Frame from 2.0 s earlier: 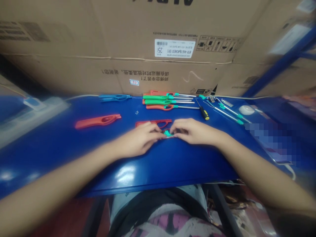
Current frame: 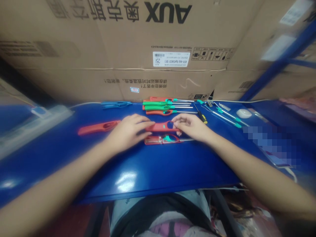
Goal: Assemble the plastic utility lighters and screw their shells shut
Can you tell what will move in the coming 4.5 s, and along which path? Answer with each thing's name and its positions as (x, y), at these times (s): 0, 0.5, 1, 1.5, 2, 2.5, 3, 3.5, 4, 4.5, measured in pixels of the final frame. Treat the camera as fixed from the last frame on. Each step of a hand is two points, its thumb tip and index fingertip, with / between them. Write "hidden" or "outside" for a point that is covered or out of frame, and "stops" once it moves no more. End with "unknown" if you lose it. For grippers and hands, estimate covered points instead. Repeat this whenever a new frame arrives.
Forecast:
red utility lighter with green trigger and metal nozzle: (164, 140) (162, 142) (162, 141) (162, 141) (162, 141) (162, 139) (162, 138) (163, 134) (162, 139) (161, 133)
red lighter shell cover half: (162, 127) (162, 136) (160, 139) (160, 140) (160, 140) hidden hidden hidden hidden hidden
left hand: (150, 133)/(154, 125) (149, 144)/(155, 138) (151, 145)/(155, 139) (152, 147)/(155, 139) (153, 147)/(155, 140) (156, 144)/(153, 140) (156, 143)/(153, 141) (156, 139)/(157, 132) (158, 145)/(153, 143) (154, 140)/(149, 138)
right hand: (172, 125)/(173, 123) (170, 142)/(167, 134) (170, 144)/(165, 137) (170, 144)/(166, 138) (170, 146)/(166, 138) (173, 141)/(169, 138) (173, 139)/(171, 138) (171, 133)/(171, 133) (169, 141)/(167, 138) (172, 134)/(172, 132)

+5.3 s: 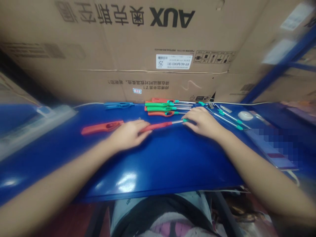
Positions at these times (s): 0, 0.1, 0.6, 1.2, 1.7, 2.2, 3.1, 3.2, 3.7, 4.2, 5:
red utility lighter with green trigger and metal nozzle: (159, 126) (159, 127) (158, 135) (158, 135) (159, 135) (160, 137) (163, 142) (164, 141) (170, 140) (175, 139) (174, 139)
black and yellow screwdriver: (203, 119) (203, 119) (203, 119) (203, 119) (203, 119) (203, 113) (157, 119) (157, 118) (176, 107) (184, 116) (183, 117)
left hand: (150, 132)/(150, 130) (151, 133)/(151, 131) (157, 142)/(149, 145) (158, 142)/(150, 144) (157, 141)/(151, 144) (151, 142)/(152, 132) (150, 149)/(155, 144) (151, 149)/(155, 144) (158, 147)/(162, 140) (166, 146)/(166, 137) (164, 145)/(165, 143)
right hand: (183, 123)/(182, 122) (182, 125)/(180, 123) (172, 138)/(173, 137) (176, 135)/(176, 137) (175, 134)/(175, 136) (196, 117)/(199, 112) (153, 120)/(148, 117) (153, 118)/(148, 116) (183, 98)/(181, 106) (192, 98)/(184, 110) (196, 99)/(184, 111)

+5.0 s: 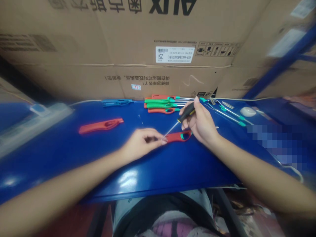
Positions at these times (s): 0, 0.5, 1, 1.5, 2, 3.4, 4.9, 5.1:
red utility lighter with green trigger and metal nozzle: (176, 137) (176, 137) (176, 137) (176, 137) (175, 137) (167, 139) (172, 141) (172, 142)
black and yellow screwdriver: (186, 113) (186, 114) (187, 116) (187, 116) (186, 119) (179, 131) (176, 128) (175, 126)
left hand: (166, 143)/(166, 142) (166, 146)/(167, 143) (166, 146)/(167, 144) (166, 147)/(166, 146) (166, 148)/(166, 148) (168, 149)/(168, 149) (167, 152)/(169, 140) (167, 152)/(169, 140)
right hand: (201, 94)/(187, 107) (199, 98)/(187, 109) (197, 99)/(187, 109) (196, 102)/(187, 111) (194, 105)/(187, 114) (173, 143)/(176, 120) (173, 139)/(177, 115) (174, 136)/(172, 113)

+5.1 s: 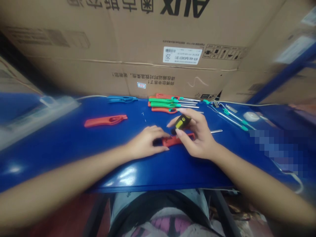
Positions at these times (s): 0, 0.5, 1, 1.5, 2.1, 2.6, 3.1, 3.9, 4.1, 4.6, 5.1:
black and yellow screwdriver: (180, 124) (169, 117) (180, 121) (179, 115) (182, 119) (175, 124) (171, 128) (174, 125) (176, 123) (183, 120) (176, 122)
right hand: (178, 134)/(178, 111) (168, 118)/(162, 111) (172, 125)/(168, 110) (183, 111)/(172, 95) (172, 121)/(172, 111) (182, 119)/(165, 109) (173, 129)/(162, 122) (170, 131)/(164, 118) (182, 122)/(165, 111) (173, 125)/(168, 111) (174, 122)/(166, 109)

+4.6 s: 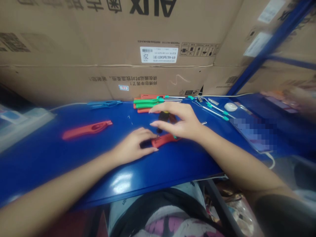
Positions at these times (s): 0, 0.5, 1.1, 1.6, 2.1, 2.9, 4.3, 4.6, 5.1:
red utility lighter with green trigger and metal nozzle: (165, 140) (163, 140) (163, 140) (164, 139) (163, 140) (162, 141) (161, 141) (162, 141) (173, 148)
black and yellow screwdriver: (163, 120) (155, 123) (158, 120) (157, 122) (151, 122) (149, 121) (156, 127) (145, 126) (143, 131)
right hand: (154, 126)/(147, 112) (155, 122)/(145, 111) (153, 126)/(149, 112) (158, 117)/(149, 106) (161, 118)/(143, 110) (158, 120)/(141, 112) (151, 130)/(149, 125) (156, 128)/(138, 112) (150, 132)/(141, 121)

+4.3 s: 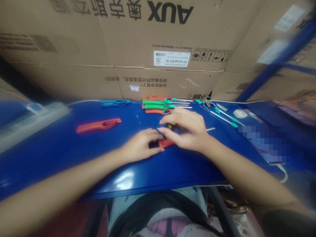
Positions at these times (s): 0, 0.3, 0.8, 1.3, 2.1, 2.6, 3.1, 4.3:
red utility lighter with green trigger and metal nozzle: (168, 142) (168, 142) (178, 150) (172, 149) (159, 118) stops
black and yellow screwdriver: (170, 127) (160, 125) (156, 130) (155, 134) (216, 105) (204, 114) (209, 119) (209, 119)
empty red lighter shell: (99, 126) (99, 126) (99, 126) (99, 126) (99, 126) (99, 126) (99, 128) (158, 136)
left hand: (163, 149)/(165, 143) (164, 150)/(165, 143) (163, 149)/(166, 142) (164, 151)/(166, 142) (148, 122)/(150, 117) (144, 120)/(144, 110) (97, 134)/(100, 131) (157, 141)/(159, 133)
right hand: (162, 130)/(160, 125) (166, 128)/(151, 112) (160, 132)/(153, 120) (159, 137)/(152, 126) (211, 107)/(209, 106) (206, 122)/(198, 115) (175, 124)/(169, 123) (168, 143)/(175, 137)

